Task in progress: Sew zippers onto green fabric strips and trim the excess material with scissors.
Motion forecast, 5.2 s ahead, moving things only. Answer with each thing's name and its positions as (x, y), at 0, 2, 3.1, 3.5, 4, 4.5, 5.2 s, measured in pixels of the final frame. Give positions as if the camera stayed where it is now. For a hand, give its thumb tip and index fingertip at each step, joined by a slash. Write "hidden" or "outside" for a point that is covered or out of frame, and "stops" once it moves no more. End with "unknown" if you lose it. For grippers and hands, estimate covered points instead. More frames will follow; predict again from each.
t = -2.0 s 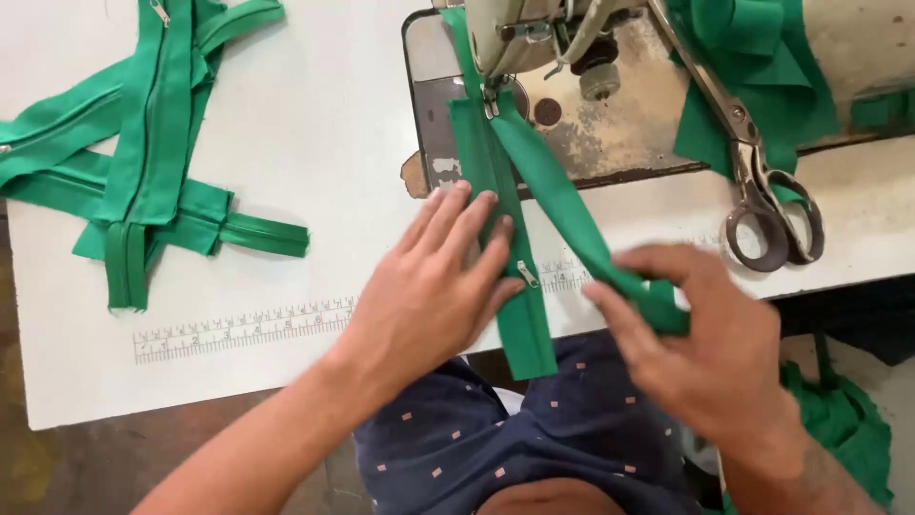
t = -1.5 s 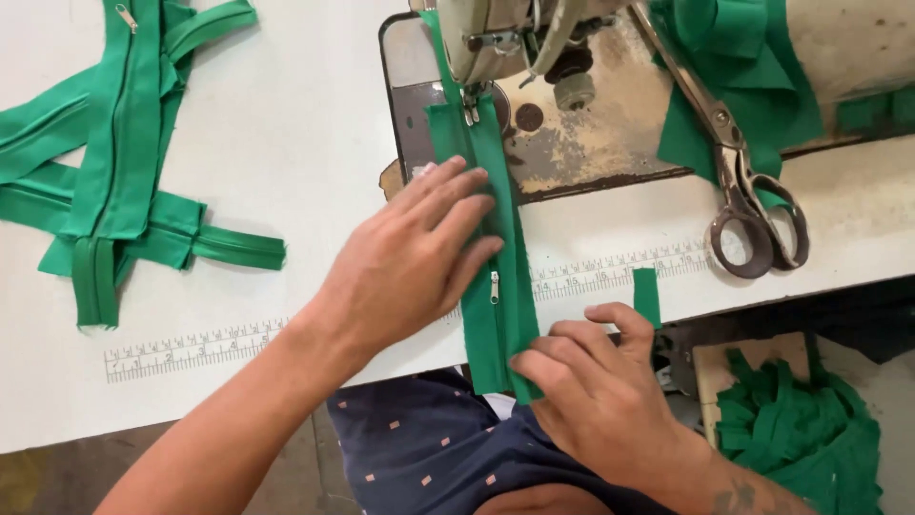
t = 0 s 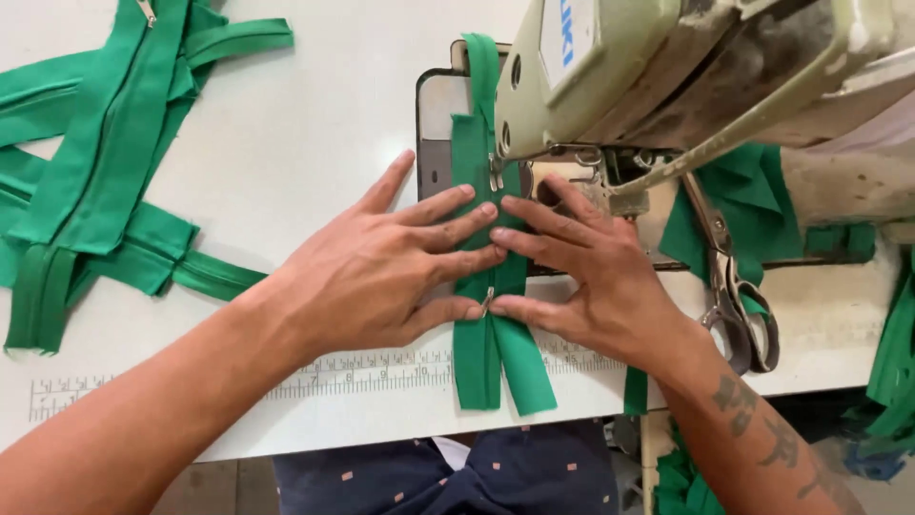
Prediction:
green zipper with fabric side strips: (486, 236) (624, 285) (632, 283) (625, 328) (625, 328) (625, 328) (611, 250)
large metal scissors: (723, 272) (718, 224) (765, 232) (803, 282) (786, 321) (808, 334) (842, 253)
left hand: (482, 318)/(504, 247) (584, 113)/(600, 120) (609, 147)/(601, 130) (575, 46)/(578, 22) unknown
right hand: (504, 310)/(496, 233) (707, 183)/(681, 192) (752, 233)/(759, 248) (755, 235)/(757, 240) (683, 228)/(706, 198) (673, 251)/(713, 221) (633, 384)/(653, 390)

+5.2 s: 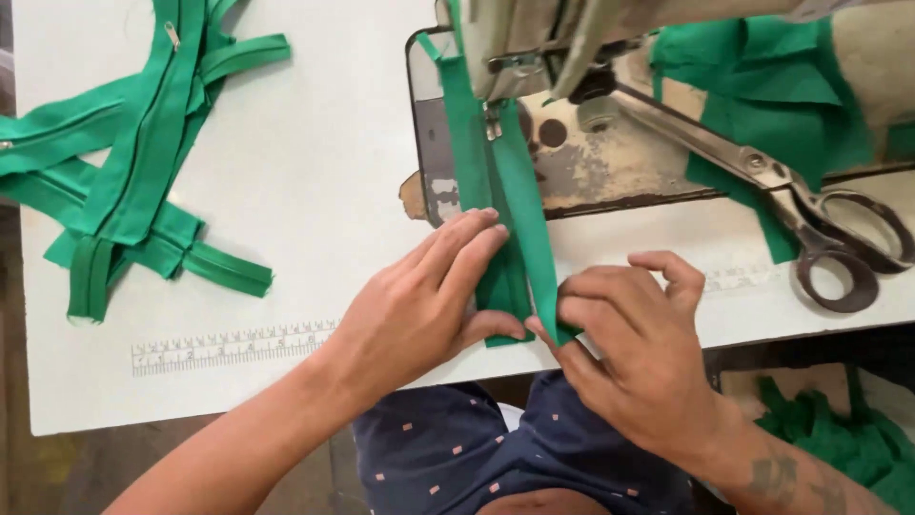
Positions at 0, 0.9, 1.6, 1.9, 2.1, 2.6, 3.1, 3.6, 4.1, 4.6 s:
green zipper with fabric side strips: (497, 193) (504, 176) (501, 167) (504, 167) (504, 161) (491, 142) (487, 125) (487, 129) (483, 127) (474, 134)
left hand: (529, 333)/(499, 233) (543, 318)/(528, 243) (530, 304)/(531, 249) (534, 315)/(518, 230) (533, 315)/(515, 239) (520, 287)/(500, 219) (505, 252)/(506, 217) (504, 246)/(505, 214) (503, 244)/(504, 212) (490, 241)/(502, 197)
right hand: (543, 318)/(561, 321) (545, 309)/(562, 319) (536, 278)/(523, 205) (531, 285)/(521, 210) (537, 284)/(519, 221) (538, 255)/(516, 195) (529, 266)/(513, 216) (522, 277)/(514, 240) (522, 293)/(514, 248) (520, 281)/(507, 238)

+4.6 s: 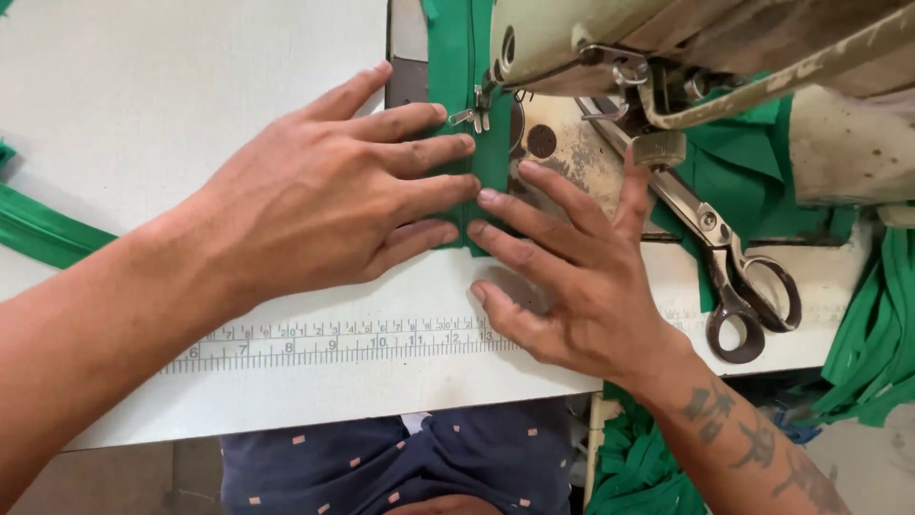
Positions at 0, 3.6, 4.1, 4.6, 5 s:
green zipper with fabric side strips: (465, 107) (217, 186) (298, 351) (309, 362) (319, 360)
large metal scissors: (712, 229) (712, 229) (725, 272) (616, 396) (553, 376)
left hand: (455, 237)/(475, 188) (211, 182)/(191, 123) (391, 322)/(390, 274) (421, 324)/(420, 282) (430, 333)/(418, 273)

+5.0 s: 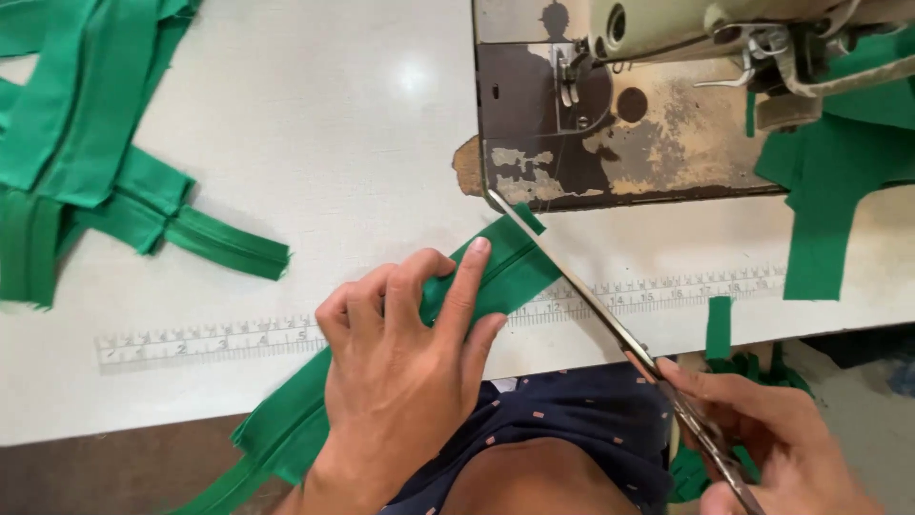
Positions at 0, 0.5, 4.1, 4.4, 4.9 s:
green zipper with fabric side strips: (393, 343) (406, 347) hidden outside outside
large metal scissors: (643, 358) (695, 339) (835, 302) stops
narrow green zipper: hidden hidden outside (584, 386) (529, 312)
left hand: (499, 311)/(482, 251) (499, 309)/(482, 245) outside/(707, 403) (591, 359)/(587, 342) (528, 302)/(524, 190)
right hand: (685, 470)/(675, 366) (699, 427)/(694, 330) outside (611, 463)/(600, 455) (717, 328)/(734, 289)

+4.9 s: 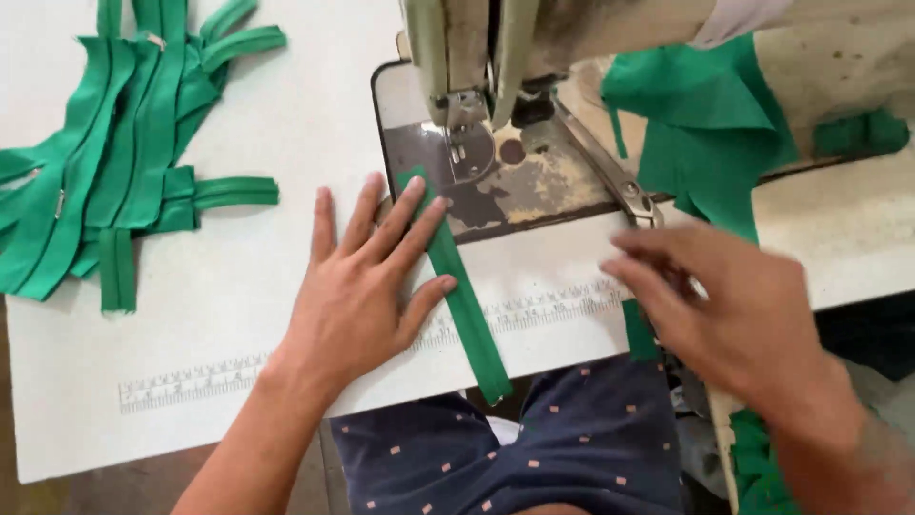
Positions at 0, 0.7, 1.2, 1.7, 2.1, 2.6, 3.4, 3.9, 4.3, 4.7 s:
narrow green zipper: (455, 283) (440, 260) (472, 283) stops
green fabric strip: hidden hidden hidden (740, 175) (738, 156) (854, 177) (693, 443) (713, 394) (635, 394) (607, 389)
left hand: (452, 276)/(434, 194) (459, 302)/(419, 176) (508, 508)/(506, 414) outside (516, 501)/outside outside/(684, 478) (604, 242)/(597, 236) (645, 276)/(636, 178) (582, 238)/(607, 134) (553, 270)/(545, 103)
right hand: (605, 278)/(615, 247) (570, 170)/(570, 142) (804, 97)/(804, 103) outside (727, 156)/(758, 161) (834, 259)/(841, 195) (633, 226)/(673, 218) (616, 298)/(639, 252) (616, 207)/(614, 172) (638, 207)/(636, 197)

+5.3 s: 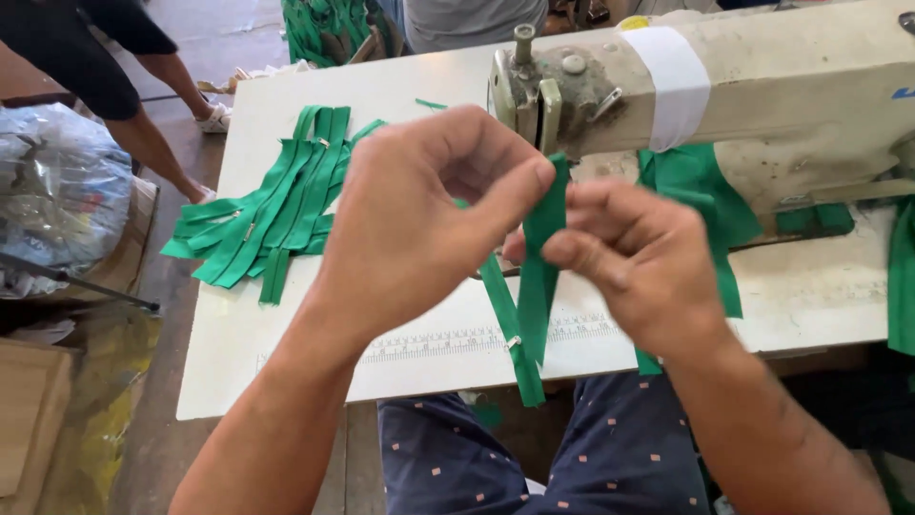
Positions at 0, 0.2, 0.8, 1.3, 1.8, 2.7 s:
green fabric strip: (539, 265) (531, 276) (480, 305) (483, 302) (481, 303) (478, 310)
left hand: (543, 169)/(534, 192) (509, 129)/(494, 161) (444, 211)/(404, 231) (452, 220)/(446, 225) unknown
right hand: (552, 251)/(556, 194) (516, 318)/(516, 306) (518, 416)/(518, 426) (517, 404)/(514, 415) (512, 417)/(514, 438) (522, 428)/(521, 454)

